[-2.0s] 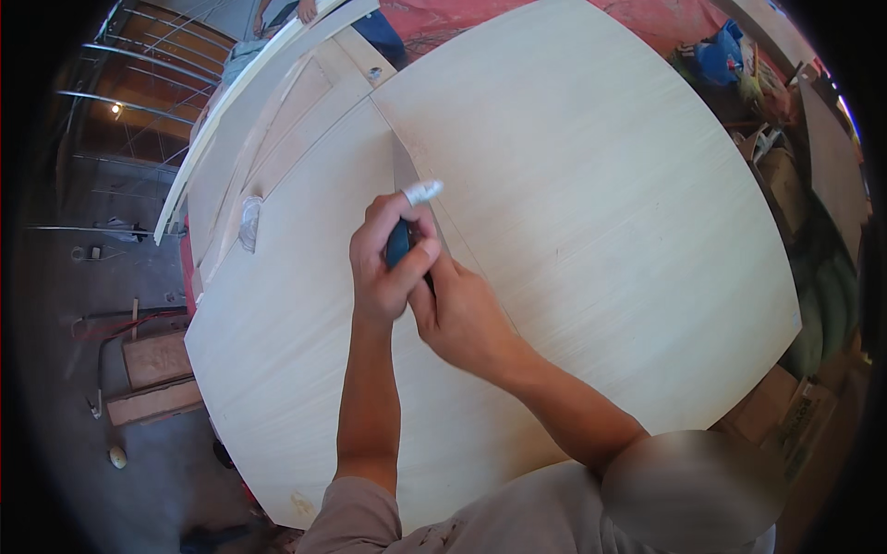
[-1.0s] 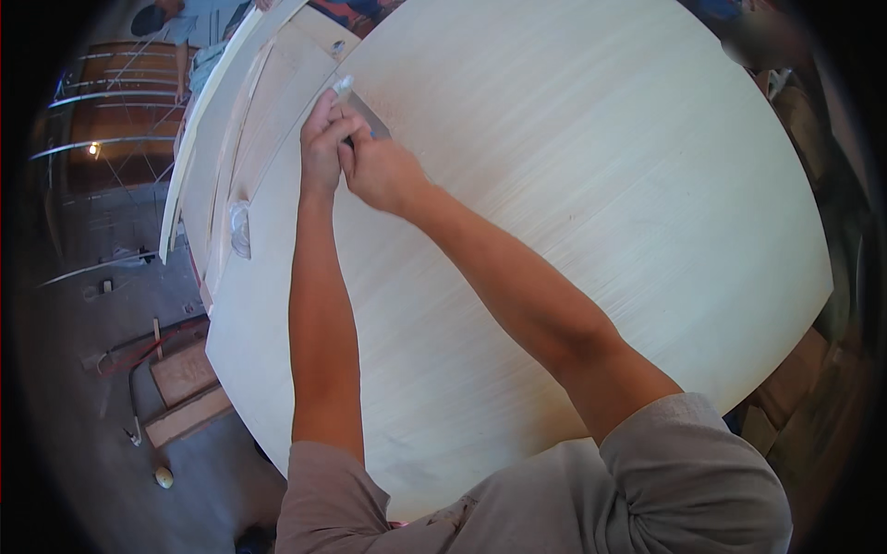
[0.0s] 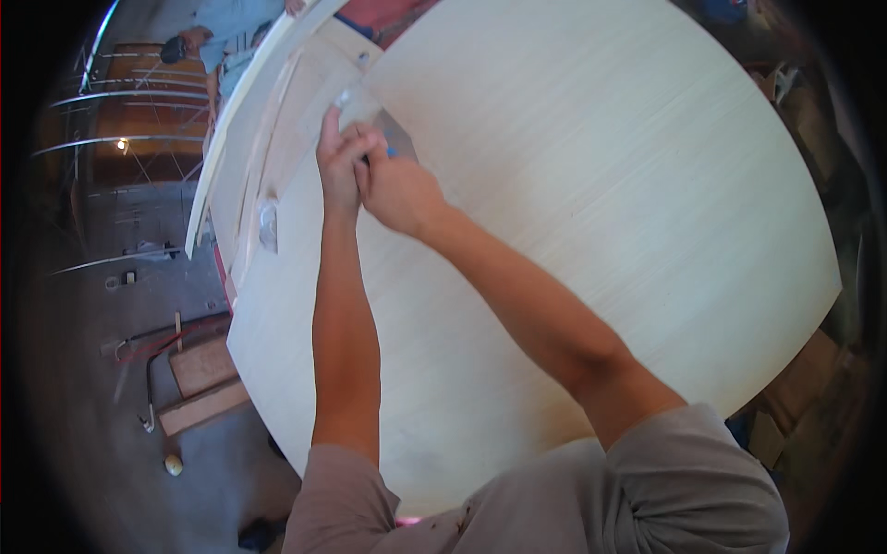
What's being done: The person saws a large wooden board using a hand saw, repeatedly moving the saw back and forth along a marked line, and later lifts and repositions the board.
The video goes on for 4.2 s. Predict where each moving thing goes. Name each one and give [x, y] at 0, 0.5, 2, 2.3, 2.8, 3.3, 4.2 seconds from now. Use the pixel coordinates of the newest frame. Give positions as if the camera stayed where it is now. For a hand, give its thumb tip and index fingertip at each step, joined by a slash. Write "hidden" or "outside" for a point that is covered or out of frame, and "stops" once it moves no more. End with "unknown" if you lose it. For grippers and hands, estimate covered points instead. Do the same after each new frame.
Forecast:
hand saw with blue handle: [396, 141] [389, 146] [413, 145] [432, 200] [422, 175] [386, 158] [402, 218]
left hand: [373, 143]/[355, 106] [370, 142]/[354, 102] [391, 139]/[372, 102] [407, 210]/[373, 141] [410, 194]/[386, 141] [391, 174]/[376, 129] [421, 209]/[411, 167]
right hand: [360, 175]/[375, 164] [362, 176]/[376, 176] [390, 168]/[395, 182] [407, 265]/[411, 244] [418, 230]/[416, 219] [394, 206]/[398, 203] [436, 252]/[428, 223]

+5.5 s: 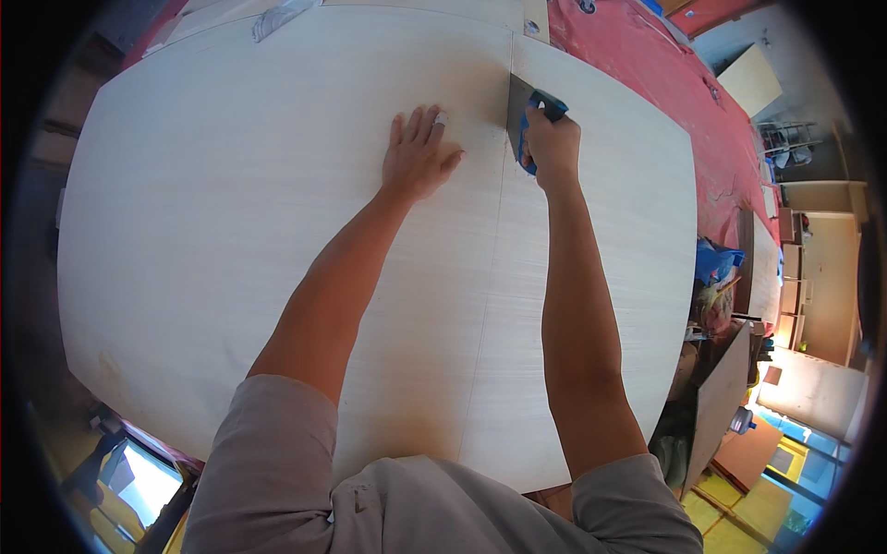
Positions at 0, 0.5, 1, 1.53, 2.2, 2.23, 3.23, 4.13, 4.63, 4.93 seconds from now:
hand saw with blue handle: [520, 108] [545, 224] [512, 123] [529, 136] [525, 225] [518, 197] [517, 128] [510, 141] [519, 173] [512, 131]
right hand: [529, 111]/[531, 123] [577, 302]/[581, 273] [533, 152]/[534, 138] [535, 173]/[536, 155] [538, 294]/[545, 265] [536, 265]/[541, 238] [527, 158]/[528, 142] [519, 188]/[522, 183] [529, 229]/[535, 205] [525, 174]/[528, 156]

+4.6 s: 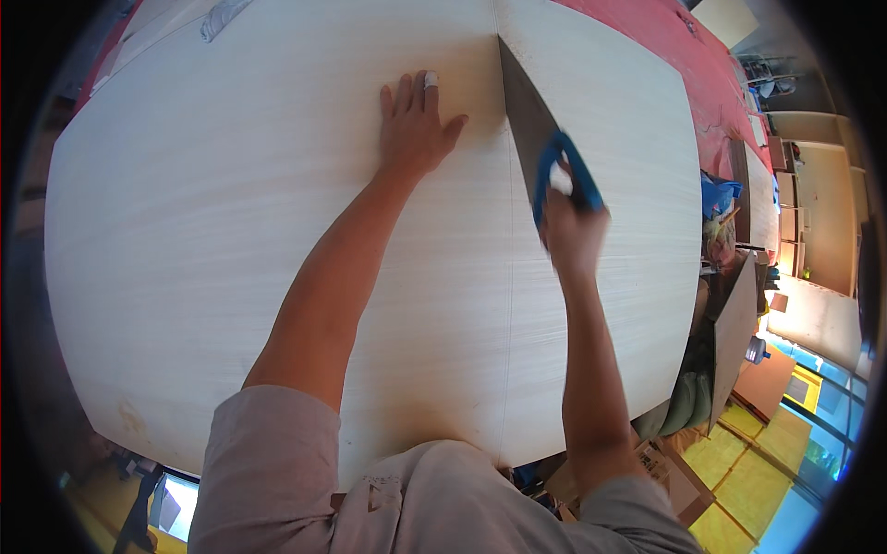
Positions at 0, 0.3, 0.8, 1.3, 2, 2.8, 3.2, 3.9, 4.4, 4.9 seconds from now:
hand saw with blue handle: [535, 133] [520, 88] [532, 135] [564, 237] [533, 148] [540, 187] [533, 135] [543, 243] [531, 181] [530, 113]
left hand: [461, 117]/[428, 78] [459, 114]/[427, 75] [463, 117]/[430, 79] [460, 112]/[427, 73] [455, 115]/[422, 76] [454, 112]/[420, 72] [465, 115]/[428, 74] [376, 153]/[358, 105] [373, 146]/[353, 100] [388, 152]/[371, 102]
right hand: [553, 191]/[555, 165] [541, 133]/[539, 113] [554, 195]/[554, 170] [578, 323]/[582, 293] [553, 220]/[552, 196] [563, 266]/[564, 237] [548, 201]/[549, 177] [554, 316]/[554, 315] [549, 255]/[547, 242] [542, 173]/[542, 153]

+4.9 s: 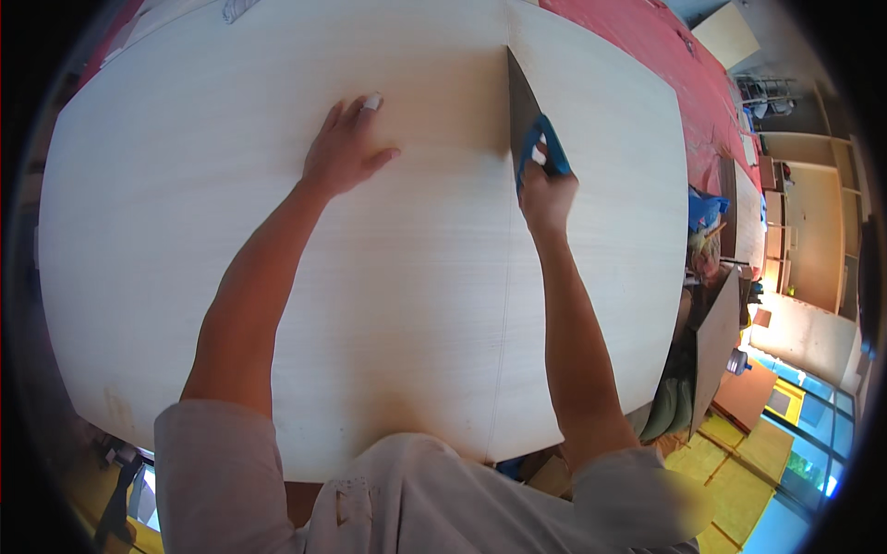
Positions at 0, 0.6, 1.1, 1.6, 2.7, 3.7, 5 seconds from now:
hand saw with blue handle: [525, 118] [543, 266] [539, 216] [524, 123] [533, 221] [543, 320] [517, 106]
left hand: [391, 148]/[378, 99] [376, 149]/[360, 102] [382, 141]/[366, 96] [393, 142]/[378, 94] [380, 142]/[366, 97] [380, 147]/[366, 99] [364, 136]/[341, 100]
right hand: [534, 172]/[535, 154] [554, 334]/[558, 306] [557, 293]/[559, 267] [537, 172]/[535, 156] [547, 298]/[550, 275] [544, 403]/[550, 390] [499, 135]/[495, 139]

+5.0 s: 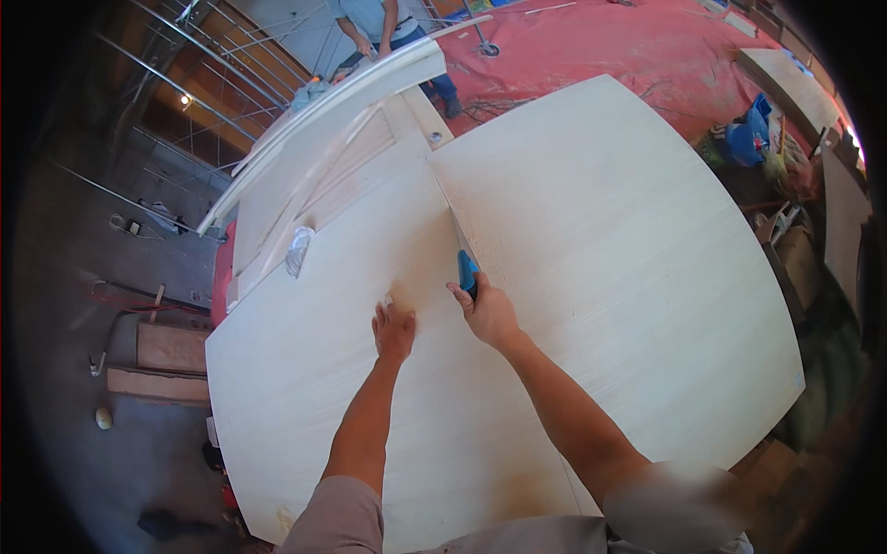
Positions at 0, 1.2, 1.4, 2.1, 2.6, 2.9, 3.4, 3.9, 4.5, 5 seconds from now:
hand saw with blue handle: [462, 247] [514, 347] [519, 368] [506, 327] [485, 257] [500, 315] [491, 274] [551, 425] [501, 318] [510, 300]
left hand: [416, 313]/[391, 296] [587, 437]/[587, 414] [591, 471]/[598, 445] [548, 393]/[565, 358] [517, 305]/[528, 278] [538, 376]/[551, 344] [524, 329]/[534, 303] [599, 540]/[601, 519] [541, 379]/[549, 356] [554, 381]/[565, 352]
right hand: [453, 280]/[474, 275] [533, 443]/[541, 421] [535, 486]/[546, 460] [508, 410]/[518, 392] [487, 325]/[493, 317] [503, 390]/[513, 383] [493, 342]/[502, 335] [557, 519]/[554, 503] [501, 389]/[513, 376] [515, 388]/[523, 381]

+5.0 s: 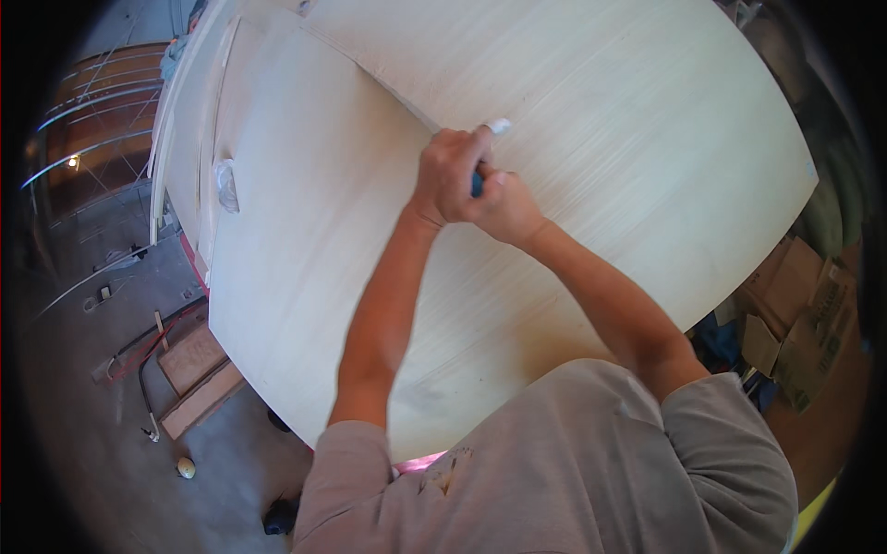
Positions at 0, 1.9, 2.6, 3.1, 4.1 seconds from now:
hand saw with blue handle: [420, 115] [420, 143] [383, 105] [555, 215] [448, 113]
left hand: [509, 182]/[507, 144] [513, 192]/[518, 145] [450, 107]/[446, 76] [663, 350]/[689, 300] [533, 157]/[539, 120]
right hand: [476, 208]/[482, 198] [485, 196]/[500, 196] [436, 127]/[451, 128] [645, 304]/[658, 263] [520, 167]/[519, 156]

